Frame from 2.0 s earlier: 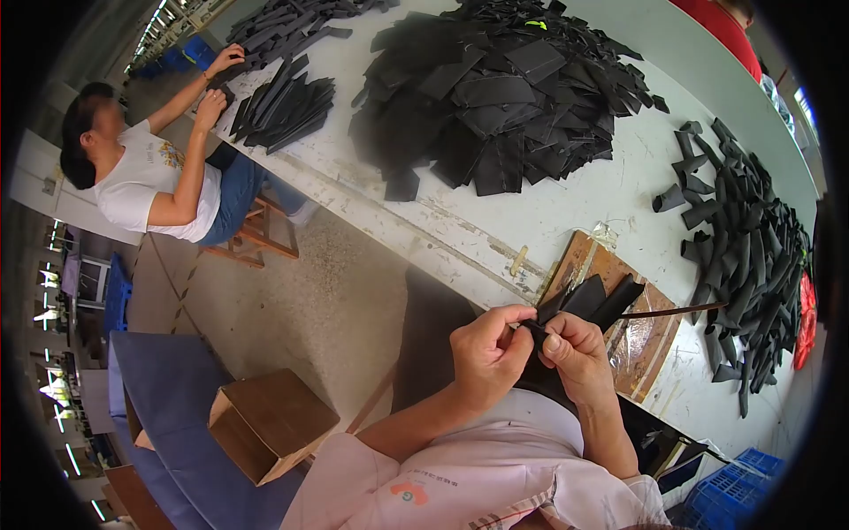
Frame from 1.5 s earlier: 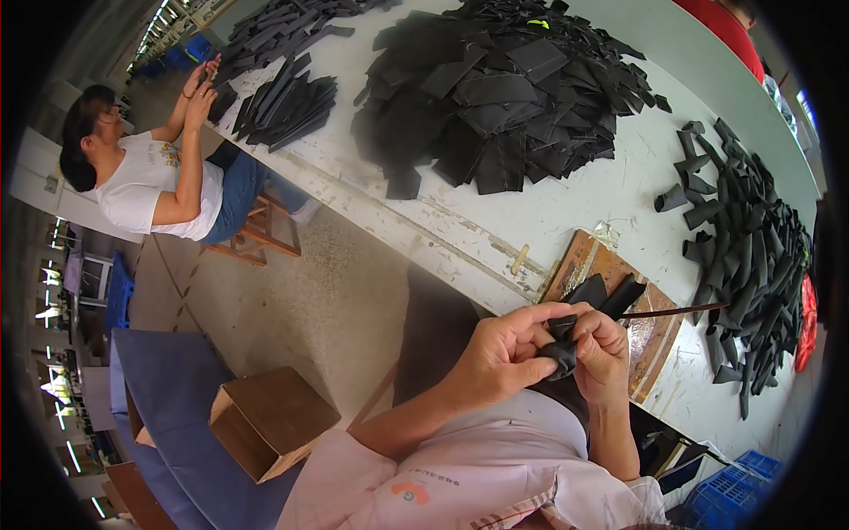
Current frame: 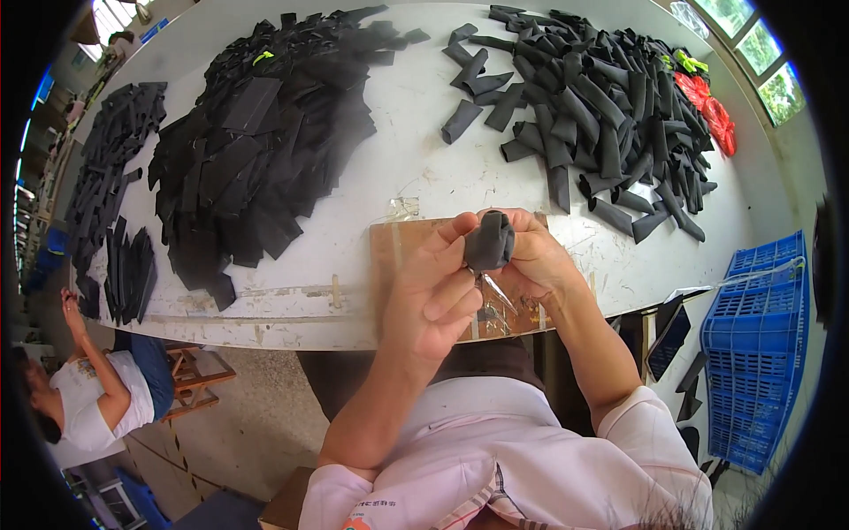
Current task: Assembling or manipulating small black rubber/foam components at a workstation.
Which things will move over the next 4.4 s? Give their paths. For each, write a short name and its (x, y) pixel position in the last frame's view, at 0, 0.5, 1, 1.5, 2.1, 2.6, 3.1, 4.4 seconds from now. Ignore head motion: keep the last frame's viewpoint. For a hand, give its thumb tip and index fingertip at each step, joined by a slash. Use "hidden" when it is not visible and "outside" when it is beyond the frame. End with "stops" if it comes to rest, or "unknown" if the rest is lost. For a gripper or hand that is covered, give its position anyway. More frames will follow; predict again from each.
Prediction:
black fabric sleeve: (488, 242) (478, 255) (479, 249) (516, 251) (514, 253) (490, 225) (605, 121) hidden
black fabric sleeve: (397, 294) (397, 294) (397, 294) (397, 294) (397, 294) (397, 294) (439, 271) (408, 320)
left hand: (457, 245)/(467, 221) (456, 257)/(462, 240) (458, 245)/(465, 235) (508, 251)/(500, 239) (511, 240)/(511, 224) (444, 198)/(467, 200) (425, 253)/(427, 250) (383, 342)/(378, 332)
right hand: (487, 224)/(484, 245) (478, 229)/(481, 255) (480, 275)/(488, 240) (473, 274)/(470, 261) (487, 267)/(482, 254) (497, 244)/(503, 240) (566, 144)/(549, 169) (395, 341)/(397, 327)

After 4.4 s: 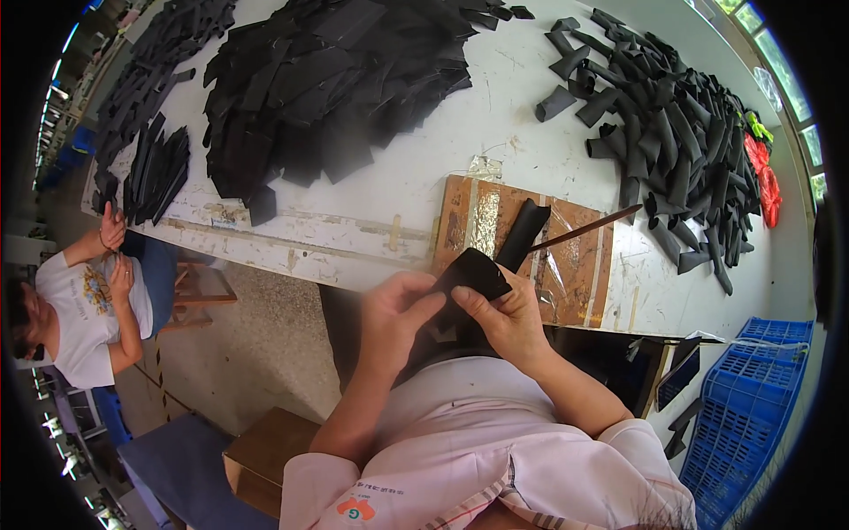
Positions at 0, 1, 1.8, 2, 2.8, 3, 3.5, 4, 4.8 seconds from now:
black fabric sleeve: (470, 280) (416, 306) (407, 318) (410, 311) (427, 280) (428, 281) (425, 283) (425, 284) (420, 294)
left hand: (438, 296)/(435, 284) (382, 313)/(384, 306) (381, 309)/(375, 304) (336, 302)/(334, 300) (372, 313)/(378, 310) (371, 310)/(375, 307) (379, 316)/(379, 314) (188, 247)/(161, 247) (175, 216)/(172, 213)
right hand: (455, 297)/(458, 284) (427, 317)/(411, 300) (394, 303)/(389, 299) (416, 292)/(409, 288) (440, 269)/(438, 263) (439, 268)/(438, 261) (435, 271)/(434, 263) (435, 272)/(436, 263) (432, 282)/(426, 271)

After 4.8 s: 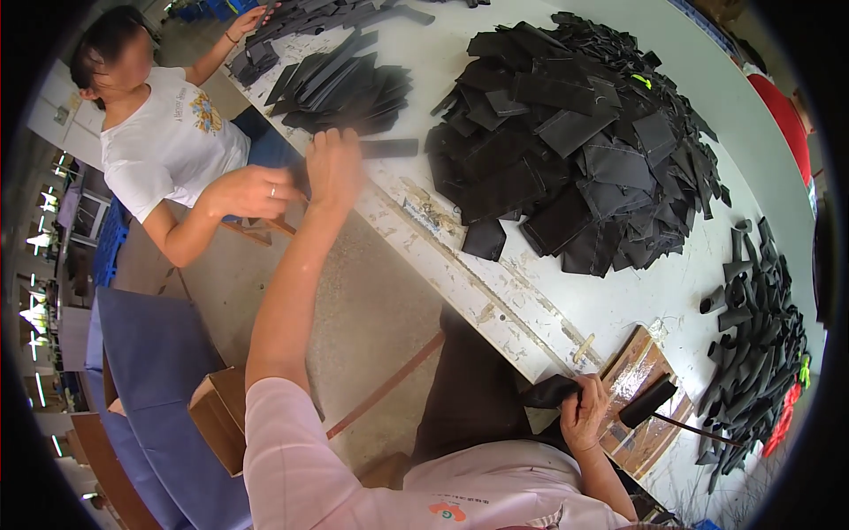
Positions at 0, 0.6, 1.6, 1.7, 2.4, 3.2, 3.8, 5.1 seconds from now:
black fabric sleeve: (549, 392) (550, 390) (545, 389) (546, 389) (546, 390) (556, 390) (550, 377) (570, 390)
flat dark gray strip: (385, 148) (385, 148) (361, 150) (373, 156) (417, 196) (432, 196) (386, 132) hidden
left hand: (353, 155)/(351, 150) (417, 231)/(411, 210) (355, 158)/(358, 158) (357, 158)/(360, 157) (406, 178)/(418, 173) (428, 181)/(432, 175) (384, 116)/(384, 111) (567, 406)/(570, 390)
right hand: (573, 394)/(575, 384) (574, 392)/(576, 381) (568, 393)/(571, 382) (569, 392)/(572, 382) (570, 391)/(572, 382) (585, 396)/(577, 385) (578, 387)/(579, 386) (579, 410)/(584, 406)

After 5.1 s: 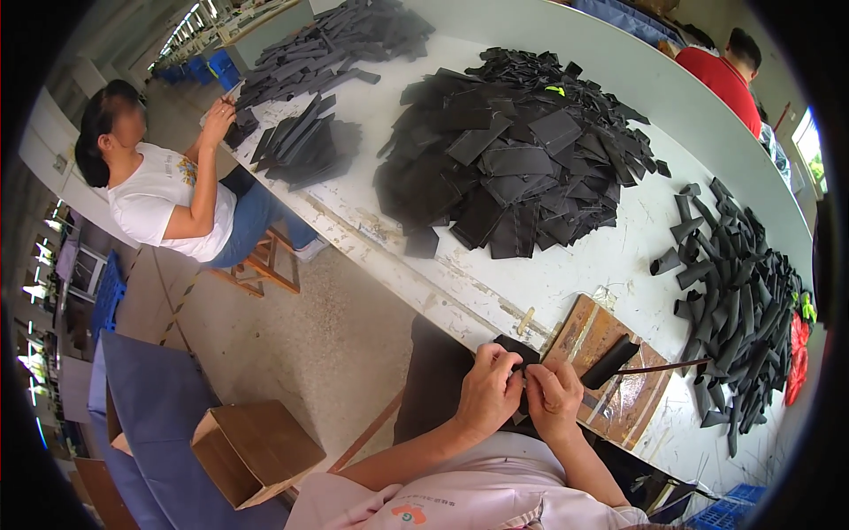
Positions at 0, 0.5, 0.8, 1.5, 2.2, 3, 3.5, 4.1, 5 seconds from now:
black fabric sleeve: (517, 358) (524, 343) (506, 330) (509, 335) stops
flat dark gray strip: hidden hidden (336, 141) (368, 171) (357, 173) (346, 213) stops
left hand: (520, 375)/(517, 358) (405, 243)/(396, 240) (349, 150)/(342, 168) (334, 215)/(334, 215) (348, 194)/(357, 189) (400, 206)/(380, 185) (402, 203)/(383, 188) (393, 202)/(374, 190) (384, 197)/(361, 181)
right hand: (532, 376)/(534, 369) (536, 363)/(540, 358) (517, 363)/(520, 357) (519, 370)/(521, 362) stops

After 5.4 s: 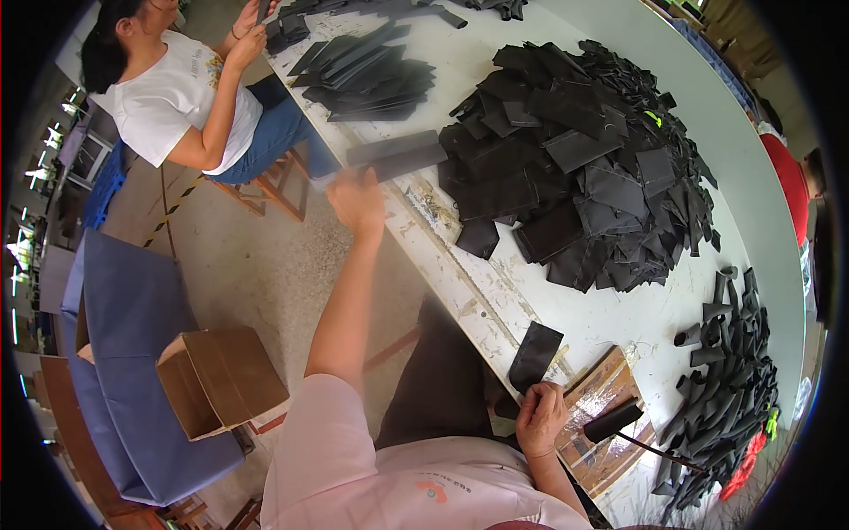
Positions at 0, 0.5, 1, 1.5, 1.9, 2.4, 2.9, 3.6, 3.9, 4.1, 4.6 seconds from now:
black fabric sleeve: (535, 356) (534, 358) (534, 357) (533, 357) (530, 357) (530, 353) (531, 354) (539, 338) (568, 375) (587, 398) (580, 464)
flat dark gray strip: (402, 163) (389, 166) (394, 164) (394, 164) (398, 145) (446, 72) stops
flat dark gray strip: (393, 147) (393, 147) (393, 147) (393, 147) (393, 147) (393, 147) (389, 146) (404, 90) stops
left hand: (373, 174)/(354, 175) (352, 173)/(346, 178) (343, 178)/(332, 172) (387, 181)/(385, 175) (384, 152)/(386, 156) (419, 183)/(415, 173) (372, 159)/(367, 147) (510, 302)/(509, 287) (557, 408)/(551, 389) (565, 419)/(563, 398) (552, 460)/(559, 455)
right hand: (534, 394)/(536, 390) (533, 395)/(535, 390) (532, 395)/(536, 390) (531, 395)/(535, 390) (527, 395)/(532, 390) (526, 393)/(531, 389) (529, 390)/(533, 388) (541, 381)/(545, 379) (554, 407)/(560, 404) (561, 432)/(572, 428) (579, 478)/(605, 457)

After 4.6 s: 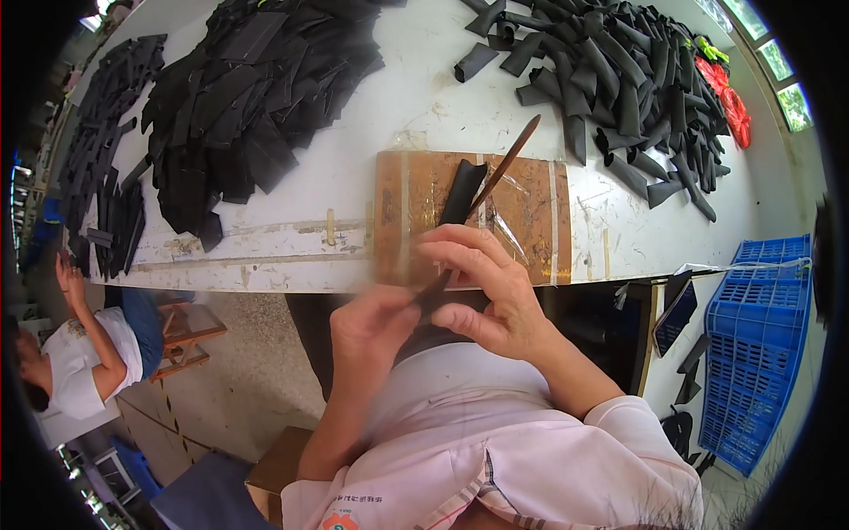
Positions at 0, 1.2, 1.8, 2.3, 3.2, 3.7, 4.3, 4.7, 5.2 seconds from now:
black fabric sleeve: (432, 291) (428, 291) (414, 293) (454, 361) (489, 158) (486, 173) (480, 155) (504, 149) (470, 155)
left hand: (409, 313)/(408, 303) (417, 326)/(412, 323) (417, 322)/(408, 297) (435, 357)/(442, 314) (453, 147)/(483, 119) (469, 164)/(455, 127) (513, 161)/(506, 136) (538, 157)/(530, 147) (420, 120)/(460, 119)
right hand: (431, 311)/(430, 263) (434, 341)/(440, 305) (434, 307)/(434, 309) (451, 299)/(451, 319) (503, 134)/(499, 171) (488, 156)/(479, 177) (489, 190)/(499, 183) (488, 194)/(495, 195) (478, 199)/(489, 182)

